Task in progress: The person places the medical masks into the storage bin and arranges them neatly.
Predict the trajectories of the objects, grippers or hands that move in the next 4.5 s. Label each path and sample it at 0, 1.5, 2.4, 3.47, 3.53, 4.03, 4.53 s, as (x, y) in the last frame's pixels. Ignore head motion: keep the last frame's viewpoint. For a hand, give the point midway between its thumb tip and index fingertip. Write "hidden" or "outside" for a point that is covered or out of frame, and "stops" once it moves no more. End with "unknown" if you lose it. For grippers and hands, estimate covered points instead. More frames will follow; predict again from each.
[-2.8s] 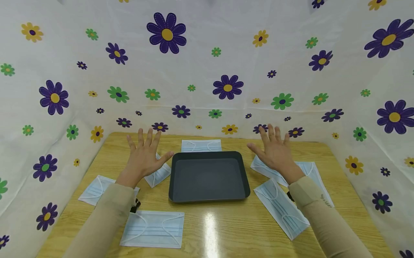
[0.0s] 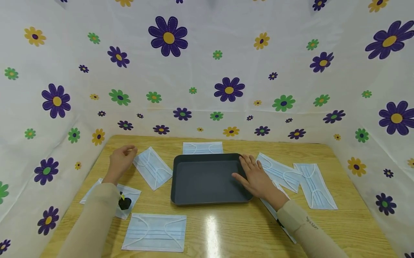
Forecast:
light blue medical mask: (153, 168) (150, 173) (149, 170) (146, 166) (146, 165) (145, 160) (155, 161)
left hand: (139, 147) (144, 154) (139, 155) (139, 154) (139, 153) (136, 147) (145, 150)

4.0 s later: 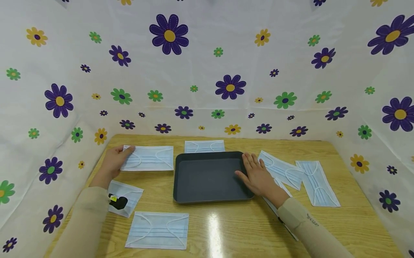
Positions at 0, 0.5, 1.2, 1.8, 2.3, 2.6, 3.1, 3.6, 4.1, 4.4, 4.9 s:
light blue medical mask: (148, 158) (157, 159) (178, 166) (190, 170) (198, 172) (202, 173) stops
left hand: (138, 146) (147, 149) (168, 155) (180, 158) (186, 158) (190, 159) (192, 159) (185, 158) (179, 155) (174, 154) (158, 157)

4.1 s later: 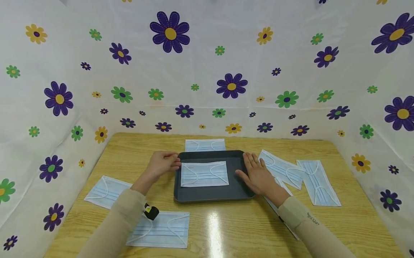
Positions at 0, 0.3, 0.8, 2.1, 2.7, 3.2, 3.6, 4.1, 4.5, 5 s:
light blue medical mask: (113, 193) (113, 193) (113, 193) (113, 193) (114, 194) (119, 196) (120, 196) (121, 197) (122, 198) (120, 194)
left hand: (180, 154) (175, 153) (159, 155) (106, 168) (100, 170) (102, 172) (106, 179) (107, 181) (111, 181) (110, 175)

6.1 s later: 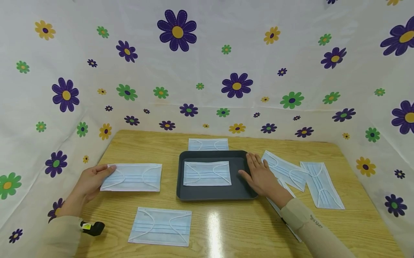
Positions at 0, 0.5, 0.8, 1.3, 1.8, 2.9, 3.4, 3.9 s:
light blue medical mask: (132, 177) (137, 172) (140, 170) (148, 167) (158, 166) (179, 167) (188, 167) (196, 166)
left hand: (120, 164) (123, 160) (126, 158) (133, 157) (142, 155) (162, 154) (171, 155) (178, 153)

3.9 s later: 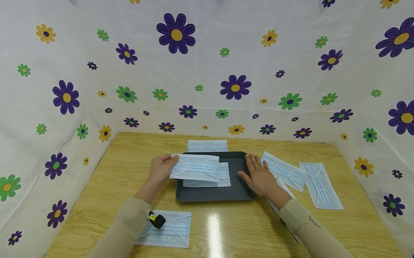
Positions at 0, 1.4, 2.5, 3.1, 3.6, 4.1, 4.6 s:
light blue medical mask: (195, 168) (206, 171) (207, 172) stops
left hand: (178, 155) (189, 156) (193, 158) (189, 158) (186, 156) (184, 154) (180, 145)

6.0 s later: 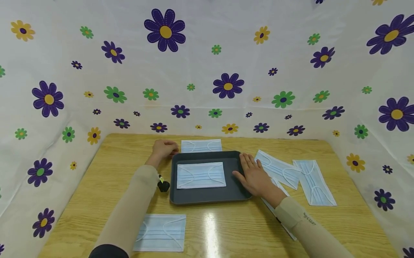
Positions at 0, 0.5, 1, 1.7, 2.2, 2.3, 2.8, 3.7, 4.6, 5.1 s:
light blue medical mask: (201, 146) (201, 146) (202, 146) (196, 146) (192, 146) (192, 146) (189, 145) (188, 145) (192, 155) (194, 162)
left hand: (179, 144) (182, 146) (183, 147) (178, 145) (177, 143) (177, 143) (174, 141) (172, 141) (175, 150) (177, 156)

